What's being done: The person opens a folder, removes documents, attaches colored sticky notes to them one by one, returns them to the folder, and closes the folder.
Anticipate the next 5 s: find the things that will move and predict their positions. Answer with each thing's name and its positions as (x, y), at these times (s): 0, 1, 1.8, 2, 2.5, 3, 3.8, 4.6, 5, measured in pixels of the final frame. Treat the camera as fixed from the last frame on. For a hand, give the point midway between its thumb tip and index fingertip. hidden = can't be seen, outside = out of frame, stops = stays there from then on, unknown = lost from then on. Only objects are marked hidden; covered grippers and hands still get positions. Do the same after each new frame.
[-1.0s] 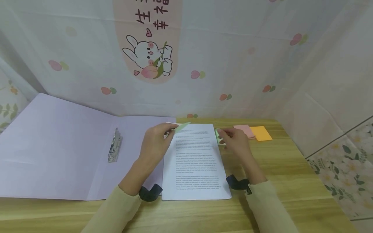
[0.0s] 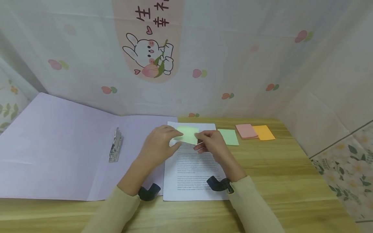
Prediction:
green sticky note: (187, 135) (185, 145) (184, 150) (185, 151) (183, 152) (183, 153) (182, 153) (176, 154) (176, 153)
left hand: (182, 139) (177, 141) (176, 144) (175, 145) (175, 145) (175, 145) (177, 145) (173, 151) (172, 150)
right hand: (197, 137) (193, 142) (193, 144) (193, 144) (193, 146) (192, 147) (190, 145) (173, 152) (174, 153)

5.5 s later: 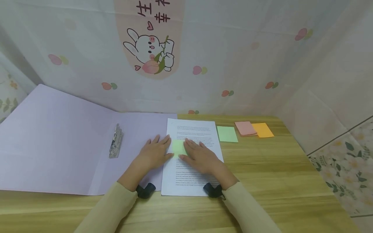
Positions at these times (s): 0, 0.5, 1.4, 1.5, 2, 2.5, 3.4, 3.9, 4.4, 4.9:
left hand: (173, 147) (174, 147) (177, 146) (179, 147) (183, 151) stops
right hand: (183, 149) (191, 148) (200, 142) (207, 139) (245, 127) (248, 128) (246, 133) (246, 131) (247, 132) (248, 134)

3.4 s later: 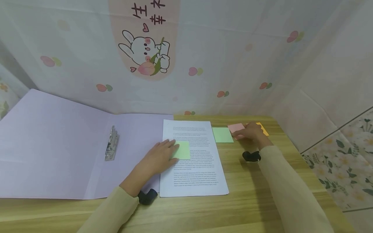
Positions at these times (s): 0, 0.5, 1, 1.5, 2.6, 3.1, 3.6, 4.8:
pink sticky note pad: (237, 129) (238, 131) (239, 130) (241, 133) (200, 134) (197, 135) (196, 133) (195, 136)
right hand: (241, 132) (242, 131) (243, 131) (244, 133) (202, 127) (200, 124) (197, 124) (195, 123)

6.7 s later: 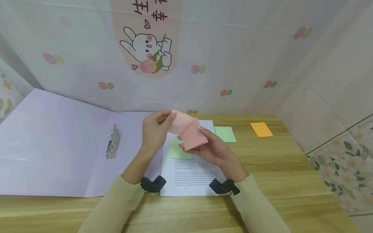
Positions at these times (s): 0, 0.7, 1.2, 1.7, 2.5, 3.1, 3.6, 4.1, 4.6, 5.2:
pink sticky note pad: (194, 136) (195, 135) (197, 134) (200, 132) (220, 123) (243, 124) (248, 130) (243, 132) stops
pink sticky note: (181, 122) (178, 121) (176, 119) (175, 117) (172, 115) (176, 118) (179, 120) (180, 122) (180, 122) (186, 123)
left hand: (176, 114) (172, 112) (169, 110) (166, 109) (165, 110) (169, 113) (174, 115) (175, 116) (176, 116) (184, 121)
right hand: (193, 126) (195, 125) (197, 125) (200, 124) (223, 114) (245, 121) (253, 128) (252, 133) (251, 136) (223, 123)

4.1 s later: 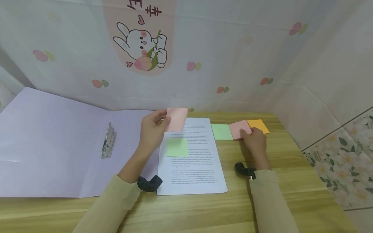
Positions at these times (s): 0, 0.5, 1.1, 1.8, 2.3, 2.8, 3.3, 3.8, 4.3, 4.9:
pink sticky note: (176, 120) (177, 120) (183, 121) (196, 130) (196, 141) (202, 148) (202, 148) stops
left hand: (172, 115) (172, 114) (180, 120) (200, 138) (192, 133) (193, 139) stops
right hand: (248, 131) (248, 133) (220, 121) (205, 126) (206, 131) (209, 138) (209, 140) stops

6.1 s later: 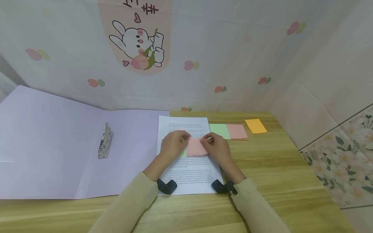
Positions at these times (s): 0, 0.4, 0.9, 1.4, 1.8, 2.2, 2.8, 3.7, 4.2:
left hand: (191, 139) (194, 143) (197, 152) (197, 150) (196, 151) (197, 149) (197, 150) (204, 159) (216, 182)
right hand: (204, 140) (204, 140) (204, 141) (204, 140) (205, 140) (194, 144) (198, 147) (204, 141) (213, 141)

